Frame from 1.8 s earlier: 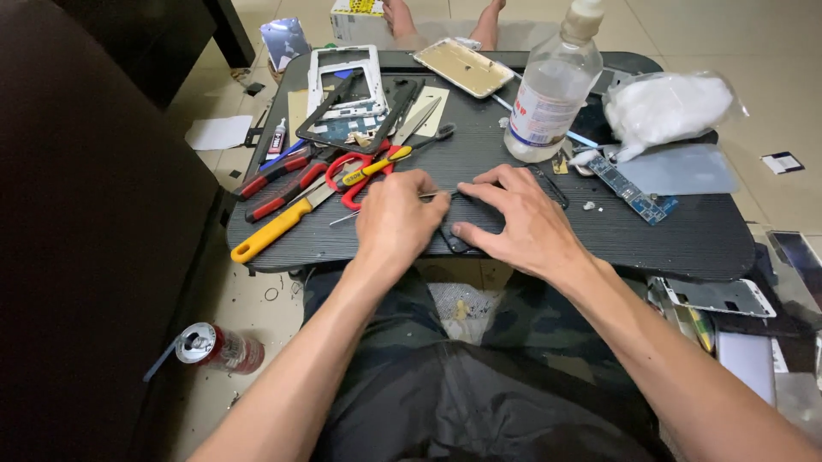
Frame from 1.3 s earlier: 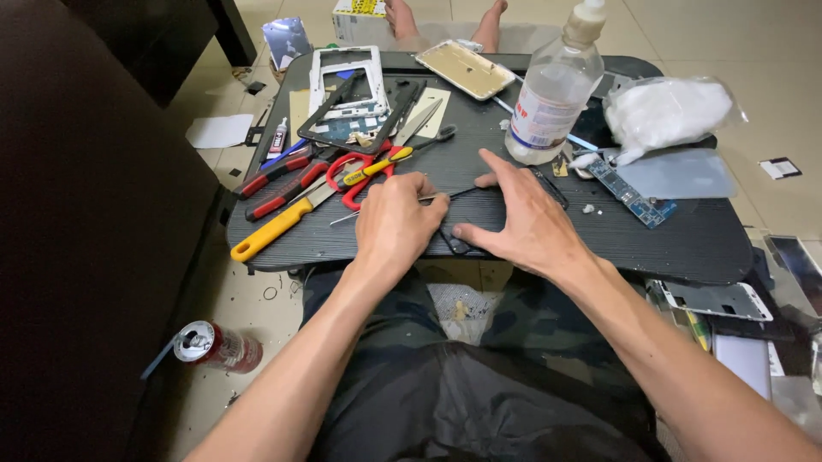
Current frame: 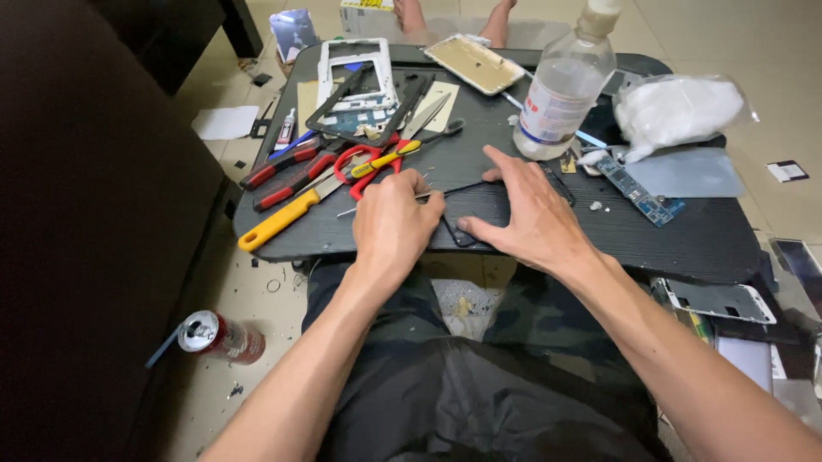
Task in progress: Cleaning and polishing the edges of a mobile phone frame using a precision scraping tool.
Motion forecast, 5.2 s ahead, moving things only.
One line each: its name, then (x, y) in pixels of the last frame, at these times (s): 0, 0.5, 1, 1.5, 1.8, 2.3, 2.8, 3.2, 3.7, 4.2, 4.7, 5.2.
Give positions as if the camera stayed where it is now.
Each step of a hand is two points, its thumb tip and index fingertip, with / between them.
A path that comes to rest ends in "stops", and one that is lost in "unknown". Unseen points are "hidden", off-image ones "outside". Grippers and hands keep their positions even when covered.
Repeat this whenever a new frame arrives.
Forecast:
black phone frame: (502, 205) (502, 205) (502, 206) (503, 205) (502, 205) (501, 207) (501, 206) (475, 202) (476, 208) stops
straight metal scraping tweezers: (416, 196) (412, 196) (420, 196) (417, 193) (412, 194) (420, 198) (430, 190) (403, 194) (426, 191) (436, 188) (426, 189) (440, 184)
left hand: (436, 198)/(425, 195) (433, 200)/(425, 202) (442, 199)/(432, 197) (436, 196)/(428, 195) (433, 198)/(425, 196) (441, 199)/(432, 198) (447, 194)/(438, 193) (422, 197)/(414, 198) (443, 195)/(433, 195) (452, 191)/(442, 189) (438, 194)/(429, 194) (450, 190)/(441, 191)
right hand: (471, 225)/(488, 150) (471, 224)/(485, 152) (469, 227)/(483, 153) (467, 224)/(485, 153) (471, 224)/(484, 153) (468, 228)/(481, 156) (468, 226)/(482, 155) (486, 211)/(493, 167) (495, 225)/(480, 171) stops

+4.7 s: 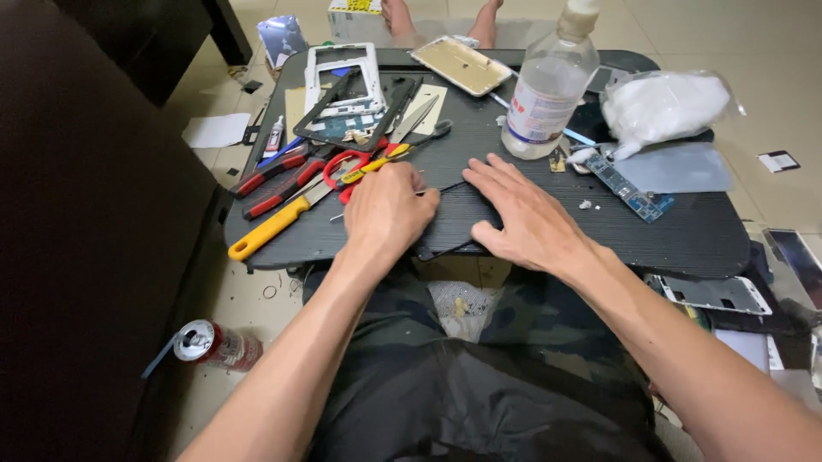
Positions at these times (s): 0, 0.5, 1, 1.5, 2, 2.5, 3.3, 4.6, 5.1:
black phone frame: (467, 212) (468, 213) (465, 211) (463, 213) (463, 213) (464, 211) (462, 214) (478, 218) (501, 194)
straight metal scraping tweezers: (415, 193) (430, 186) (427, 183) (418, 188) (419, 188) (411, 194) (427, 188) (411, 185) (429, 174)
left hand: (427, 197)/(419, 197) (439, 193)/(430, 194) (436, 189)/(428, 190) (428, 195)/(421, 194) (431, 194)/(424, 192) (422, 200)/(414, 199) (435, 194)/(429, 195) (432, 169)/(430, 175) (430, 180)/(426, 174)
right hand: (486, 227)/(468, 172) (485, 228)/(469, 173) (483, 227)/(468, 173) (485, 227)/(468, 174) (483, 228)/(465, 174) (482, 227)/(469, 176) (482, 229)/(465, 173) (494, 196)/(495, 183) (543, 191)/(540, 186)

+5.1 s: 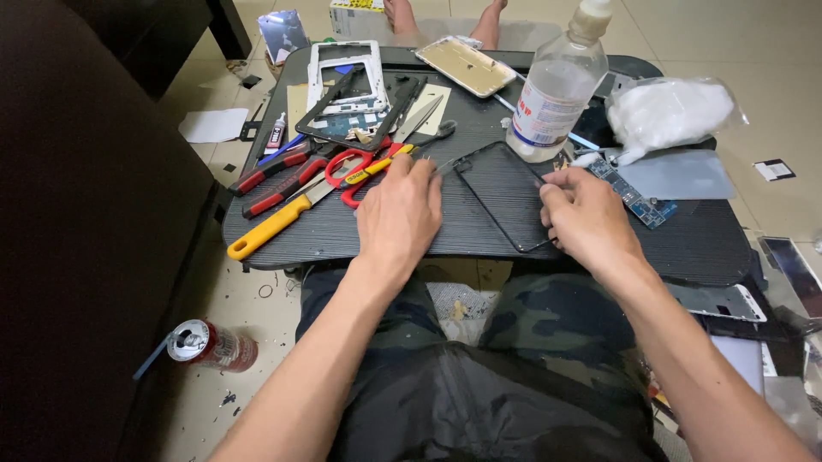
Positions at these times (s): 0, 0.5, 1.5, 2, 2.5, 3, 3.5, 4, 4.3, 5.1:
black phone frame: (505, 195) (494, 189) (485, 209) stops
curved-tip metal tweezers: (426, 159) (411, 178) (477, 195) (480, 201) (478, 199) (480, 200) (480, 200) (477, 196) (482, 199) (485, 196)
left hand: (435, 180)/(431, 174) (402, 191)/(389, 180) (474, 202)/(475, 191) (476, 205)/(483, 195) (475, 206)/(481, 195) (475, 206)/(483, 198) (478, 207)/(483, 199) (474, 203)/(479, 194) (476, 204)/(481, 196) (475, 203)/(489, 194)
right hand: (548, 192)/(544, 188) (539, 204)/(532, 189) (528, 207)/(523, 201) stops

